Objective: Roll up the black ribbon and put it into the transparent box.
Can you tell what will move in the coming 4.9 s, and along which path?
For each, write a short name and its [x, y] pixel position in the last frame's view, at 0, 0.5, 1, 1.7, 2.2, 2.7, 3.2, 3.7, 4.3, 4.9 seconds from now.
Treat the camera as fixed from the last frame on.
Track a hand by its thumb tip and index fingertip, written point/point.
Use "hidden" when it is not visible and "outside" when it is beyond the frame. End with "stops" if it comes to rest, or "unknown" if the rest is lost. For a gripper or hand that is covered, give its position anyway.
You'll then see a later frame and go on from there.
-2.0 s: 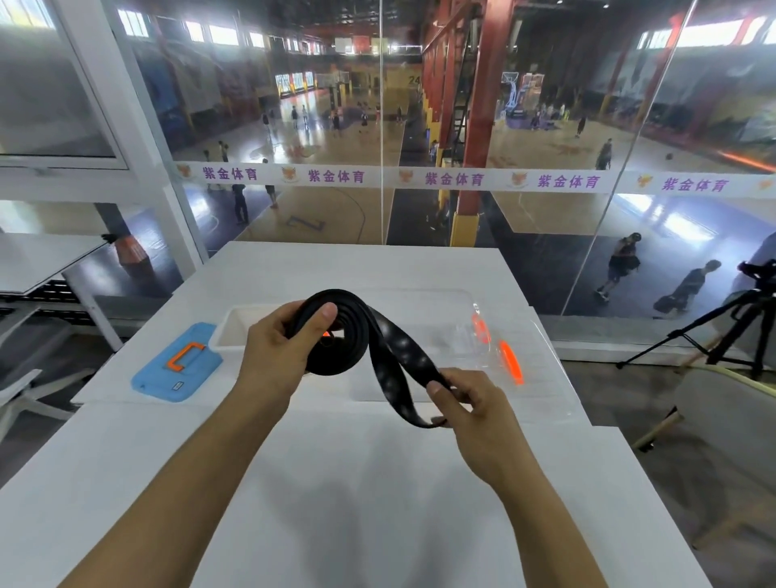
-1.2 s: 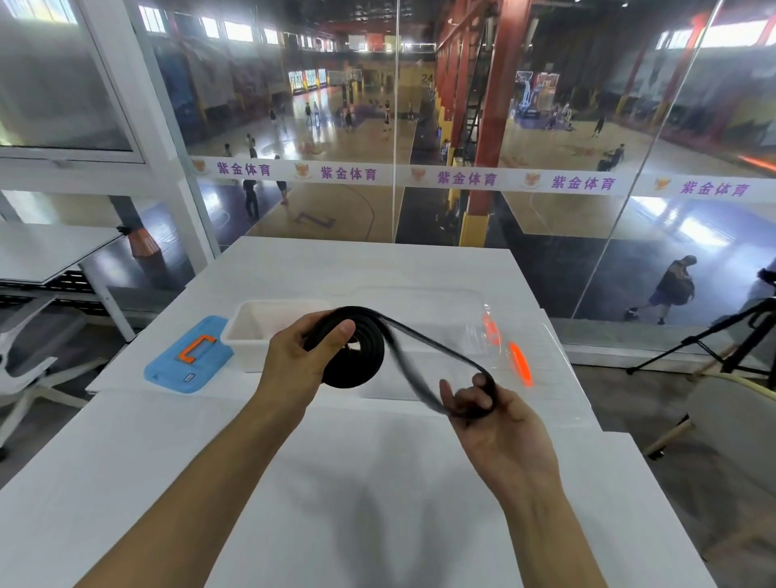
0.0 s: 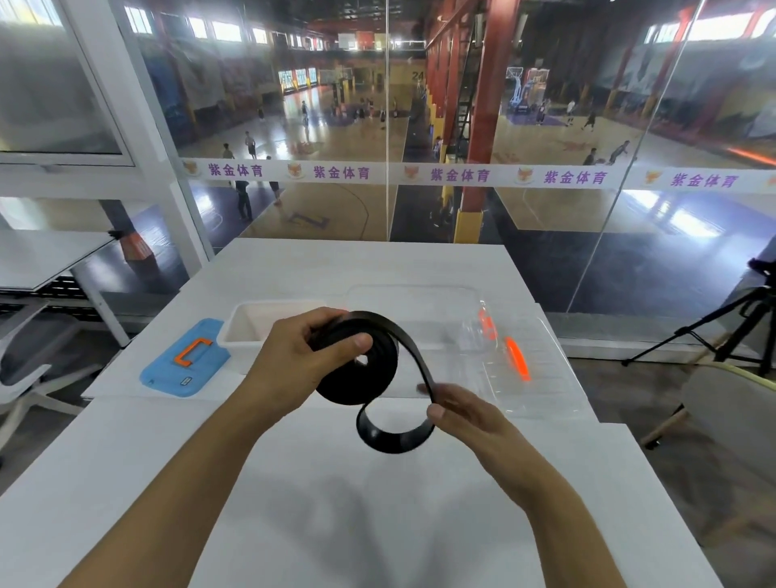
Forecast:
black ribbon: [360, 361] [376, 387] [396, 378] [390, 413] [382, 371] [397, 348] [407, 334] [410, 355] [408, 350] [412, 349]
left hand: [365, 338]/[365, 325] [396, 366]/[395, 344] [393, 349]/[388, 346] [389, 390]/[398, 377] [369, 350]/[374, 351] [388, 330]/[384, 334] [401, 318]/[396, 328] [394, 346]/[396, 346] [392, 334]/[393, 331] [363, 341]/[369, 335]
right hand: [421, 408]/[415, 386] [406, 357]/[382, 353] [418, 359]/[406, 386] [424, 407]/[441, 426] [427, 388]/[420, 364] [401, 331]/[413, 332] [407, 315]/[417, 319] [409, 342]/[420, 342] [419, 324]/[425, 320] [397, 344]/[394, 330]

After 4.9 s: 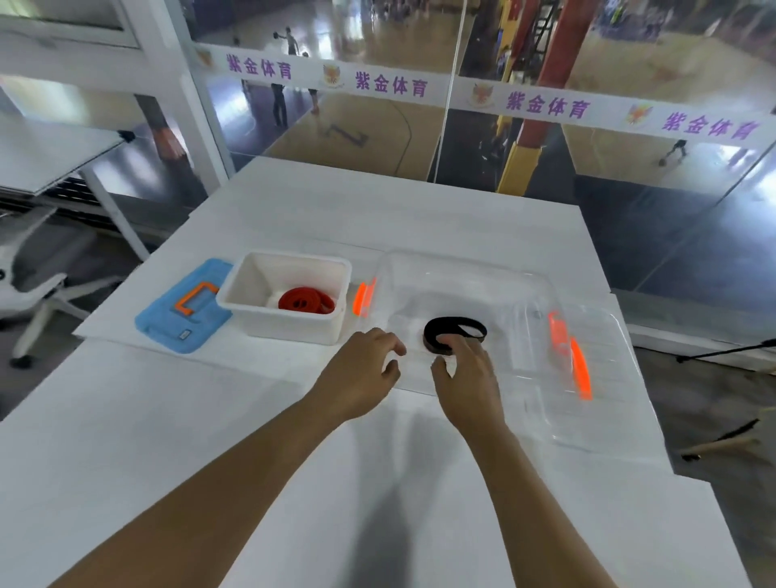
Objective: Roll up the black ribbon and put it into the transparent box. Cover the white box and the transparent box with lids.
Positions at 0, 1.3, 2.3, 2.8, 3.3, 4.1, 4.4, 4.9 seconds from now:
blue lid with orange handle: [189, 304] [189, 304] [182, 357] [201, 372] [199, 393] [230, 310] [282, 290] [295, 286]
left hand: [395, 359]/[404, 348] [164, 382]/[168, 368] [211, 408]/[197, 401] [175, 347]/[175, 321] [130, 399]/[131, 384] [142, 318]/[138, 298] [208, 287]/[206, 274] [228, 292]/[226, 272]
right hand: [440, 363]/[439, 341] [195, 384]/[197, 367] [229, 379]/[232, 369] [205, 408]/[202, 389] [227, 403]/[244, 389] [277, 323]/[283, 301] [326, 303]/[332, 287] [333, 300]/[342, 278]

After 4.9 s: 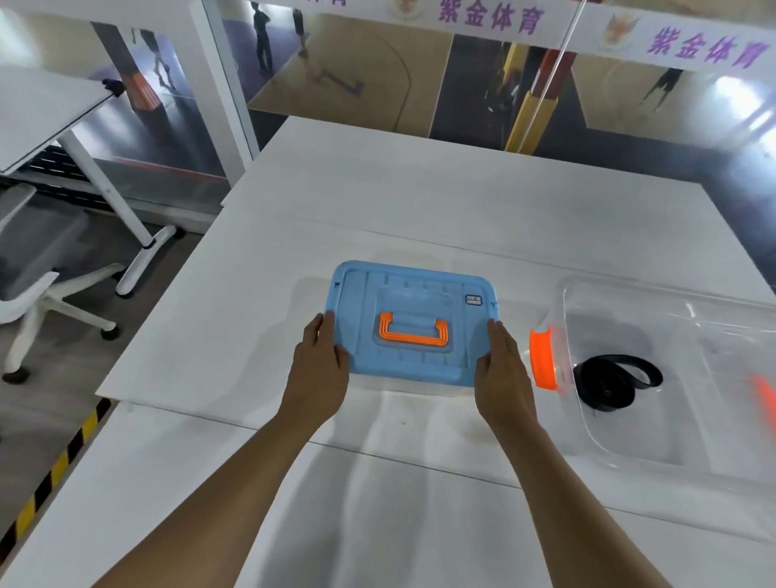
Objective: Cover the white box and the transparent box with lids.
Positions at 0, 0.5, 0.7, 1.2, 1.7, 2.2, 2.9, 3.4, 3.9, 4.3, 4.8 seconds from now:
blue lid with orange handle: [412, 323] [408, 341] [406, 340] [394, 334] stops
transparent lid with orange handle: [758, 410] [758, 410] [758, 410] [758, 410] [758, 410] [758, 410] [770, 418] outside outside outside [699, 366]
left hand: [336, 347]/[326, 313] [325, 364]/[318, 326] [324, 366]/[315, 327] [368, 388]/[366, 365] [526, 517]/[528, 487] outside outside/[739, 582] outside outside [764, 467]/[743, 401] [623, 484]/[603, 429]
right hand: [490, 355]/[496, 319] [482, 387]/[491, 350] [480, 380]/[493, 342] [481, 406]/[488, 365] [629, 541]/[638, 490] outside outside outside outside outside [761, 365]/[742, 347]

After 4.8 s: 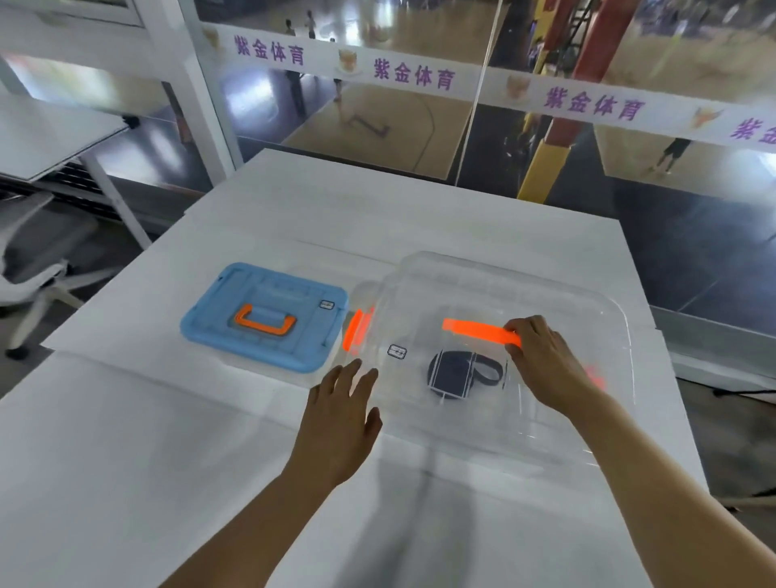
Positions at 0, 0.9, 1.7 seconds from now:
transparent lid with orange handle: [495, 352] [476, 358] [473, 363]
left hand: [372, 422]/[370, 381] [359, 377]/[352, 368] [370, 343]/[351, 336]
right hand: [515, 344]/[510, 332] [498, 355]/[489, 342] [593, 389]/[586, 417]

